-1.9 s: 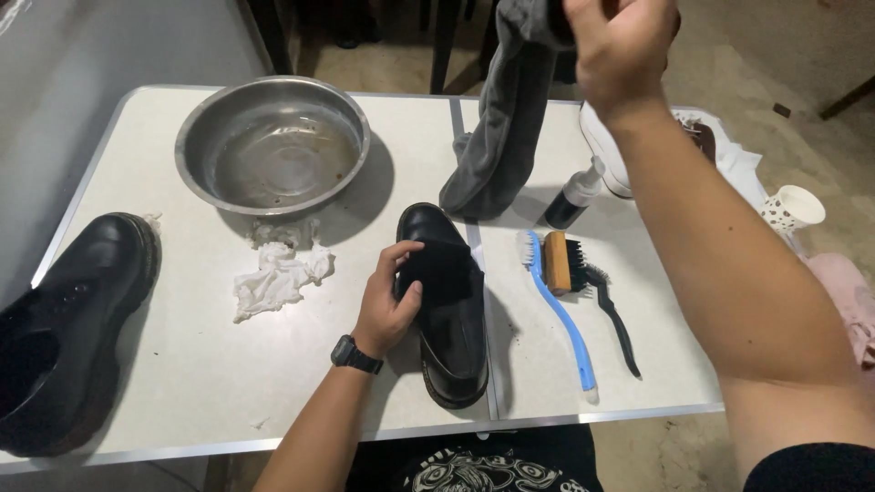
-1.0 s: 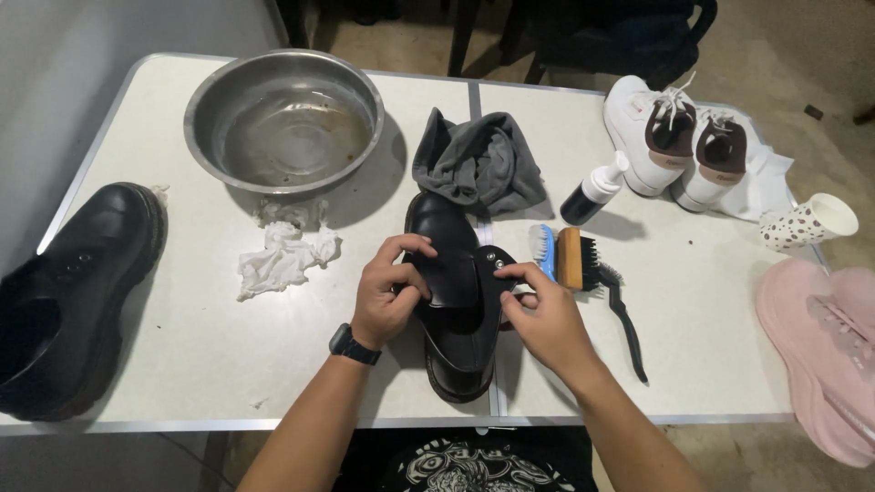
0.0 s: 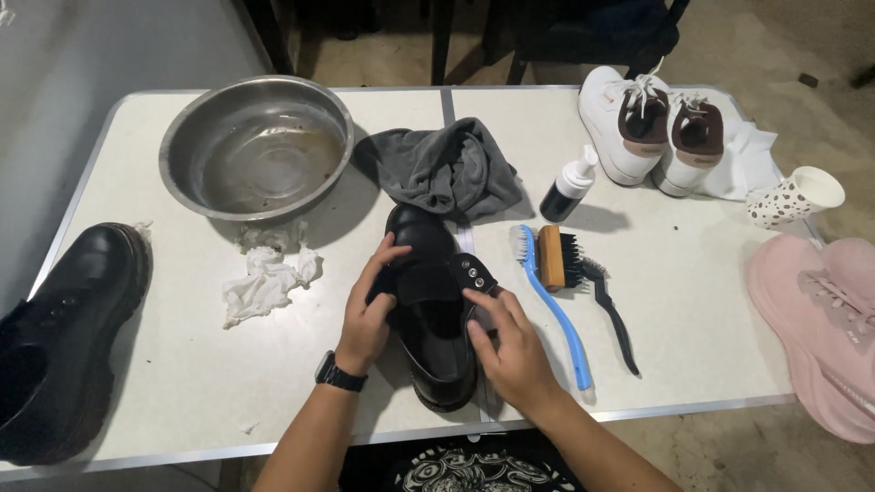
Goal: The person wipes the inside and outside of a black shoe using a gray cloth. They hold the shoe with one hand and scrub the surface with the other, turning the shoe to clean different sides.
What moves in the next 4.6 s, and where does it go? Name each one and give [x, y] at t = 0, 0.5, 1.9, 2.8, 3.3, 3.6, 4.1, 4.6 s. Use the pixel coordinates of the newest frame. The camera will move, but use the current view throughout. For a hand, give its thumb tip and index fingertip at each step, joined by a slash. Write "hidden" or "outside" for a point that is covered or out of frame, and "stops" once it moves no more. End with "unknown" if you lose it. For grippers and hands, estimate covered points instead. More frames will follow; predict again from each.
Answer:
black leather shoe: [431, 307] [401, 318] [410, 323] [402, 341] [398, 343] stops
gray cloth: [443, 171] [443, 171] [443, 171] [419, 178] [452, 128] [476, 113] [458, 210] [467, 174]
left hand: [392, 302]/[408, 252] [366, 270]/[372, 249] [407, 342]/[407, 323] [408, 327]/[416, 324] [400, 327]/[412, 322] [388, 319]/[393, 333] [392, 322]/[384, 343] [394, 322]/[390, 342]
right hand: [472, 322]/[466, 290] [485, 313]/[520, 253] [444, 367]/[443, 326] [455, 152]/[452, 150] [494, 67]/[492, 70] [515, 40]/[505, 9] [488, 146]/[481, 156] [520, 69]/[517, 73]

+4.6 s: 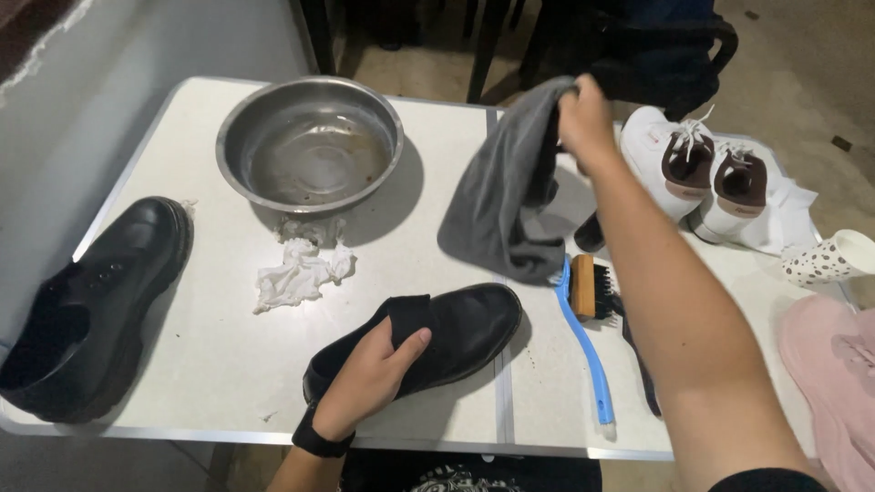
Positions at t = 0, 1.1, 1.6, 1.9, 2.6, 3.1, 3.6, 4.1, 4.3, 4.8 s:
black leather shoe: [420, 346] [417, 347] [414, 343] [396, 340] [393, 343] [388, 349] stops
gray cloth: [506, 191] [499, 196] [525, 154] [513, 189] [485, 233] [472, 239] stops
left hand: [425, 328]/[417, 347] [424, 328]/[428, 335] [414, 323]/[424, 317] [384, 332]/[395, 329] [390, 326]/[408, 317] [401, 335]/[406, 300] [399, 335]/[399, 300] [402, 334]/[396, 297] [401, 335]/[395, 301] [406, 333]/[414, 332]
right hand: [572, 96]/[568, 99] [510, 202]/[535, 200] [584, 80]/[568, 85] [525, 147]/[522, 145] [515, 256]/[506, 244] [454, 323]/[437, 293] [447, 317]/[434, 295] [437, 321]/[427, 290] [429, 307]/[420, 276] [411, 300]/[397, 277]

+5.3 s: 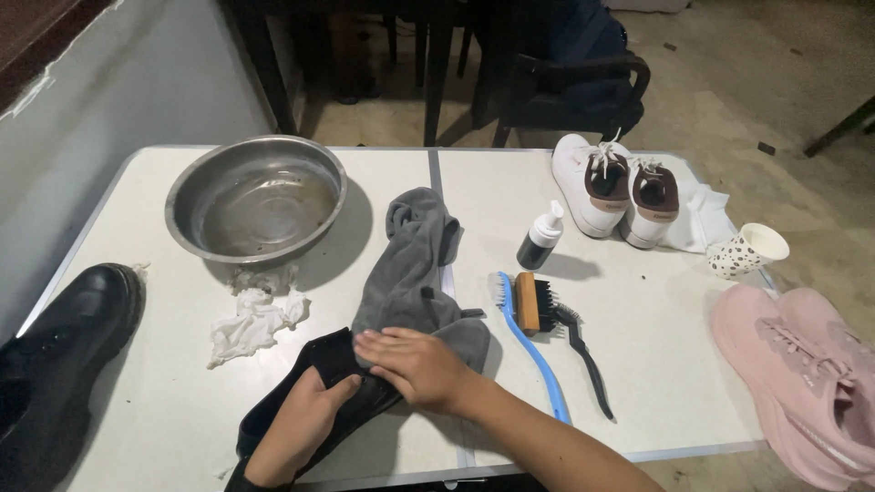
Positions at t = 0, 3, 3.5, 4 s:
black leather shoe: [335, 388] hidden [350, 366] [370, 361]
gray cloth: [414, 280] [427, 254] [437, 258] [436, 261]
right hand: [373, 371]/[353, 349] [419, 333]/[404, 305] [411, 339]/[401, 309] [429, 335]/[415, 307]

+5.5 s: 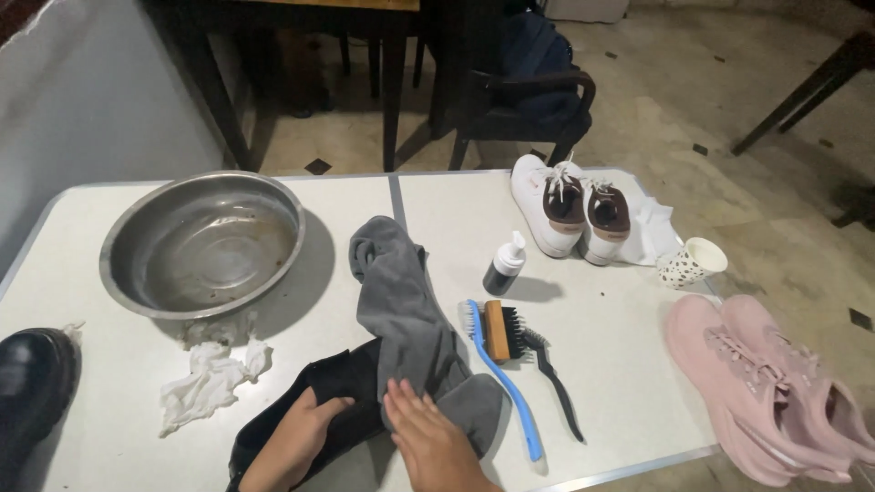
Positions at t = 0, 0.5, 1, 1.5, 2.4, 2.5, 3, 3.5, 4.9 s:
black leather shoe: [328, 407] [328, 404] [324, 410] [324, 407] [312, 422] [312, 421] [314, 415] [321, 409] [309, 411]
gray cloth: [407, 325] [405, 313] [408, 341] [405, 312] [390, 313] [390, 312] [392, 320] [395, 307] [393, 307]
left hand: [352, 397]/[361, 388] [349, 397]/[359, 384] [347, 395]/[355, 384] [345, 395]/[352, 380] [363, 427]/[367, 410] [370, 428]/[369, 404] [311, 383]/[331, 375] [325, 390]/[361, 421] [350, 391]/[361, 379]
right hand: [394, 436]/[384, 396] [394, 404]/[390, 363] [377, 467]/[373, 431] [377, 389]/[365, 366] [367, 419]/[354, 412] [368, 426]/[348, 413] [370, 416]/[350, 394] [381, 356]/[369, 331] [377, 382]/[352, 361]

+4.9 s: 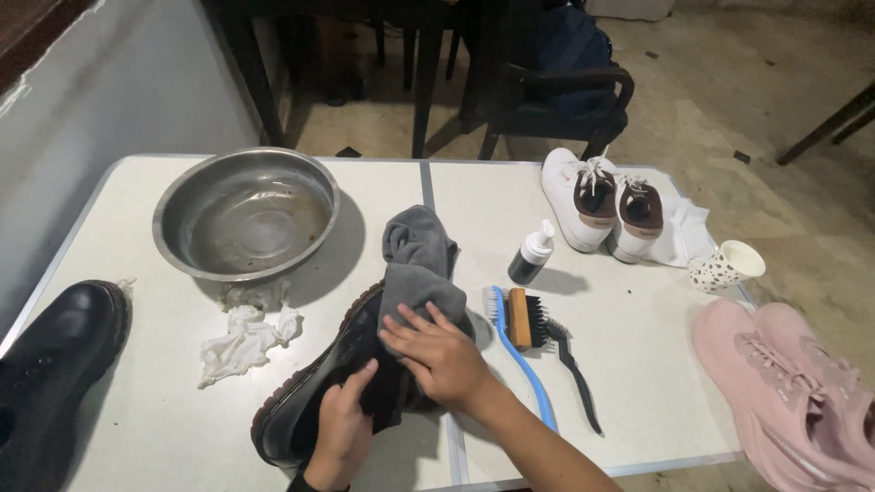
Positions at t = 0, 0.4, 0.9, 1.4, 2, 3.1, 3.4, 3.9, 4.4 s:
black leather shoe: [335, 377] [333, 372] [343, 362] [338, 368] [337, 361] [370, 408] [365, 409] [369, 379] [365, 369]
gray cloth: [421, 284] [425, 284] [429, 280] [426, 292] [425, 288] [425, 284] [412, 288] [469, 295] [437, 346]
left hand: [374, 362]/[385, 352] [358, 366]/[363, 360] [373, 356]/[381, 344] [370, 351]/[380, 343] [365, 344]/[372, 331] [378, 389]/[371, 378] [380, 412]/[378, 352] [368, 421]/[372, 370] [391, 423]/[383, 354]
right hand: [402, 355]/[379, 333] [398, 361]/[381, 335] [417, 323]/[411, 291] [407, 356]/[389, 334] [424, 359]/[392, 338] [397, 370]/[383, 346] [382, 380]/[366, 354] [535, 266]/[504, 261] [376, 377]/[356, 348]

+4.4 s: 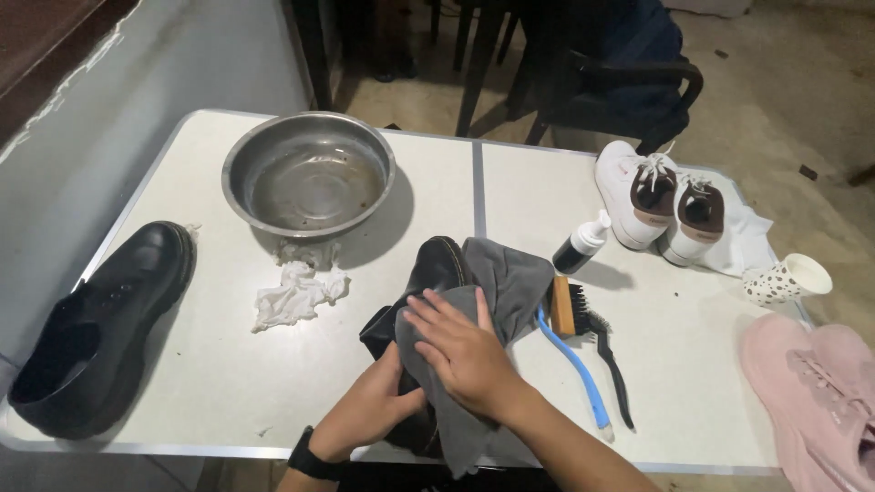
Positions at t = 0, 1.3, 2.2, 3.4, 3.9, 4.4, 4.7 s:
black leather shoe: [407, 335] [419, 326] [420, 309] [429, 296] [437, 282] [442, 272] [414, 313]
gray cloth: [481, 321] [485, 321] [492, 304] [496, 299] [493, 295] [480, 291] [482, 304]
left hand: [428, 389]/[424, 323] [444, 379]/[445, 335] [431, 378]/[428, 343] [416, 345]/[434, 319] unknown
right hand: [420, 343]/[402, 314] [425, 306]/[420, 284] [431, 322]/[422, 293] [433, 325]/[420, 296] [416, 323]/[406, 296] [392, 315]/[384, 286] [426, 289]/[425, 267]

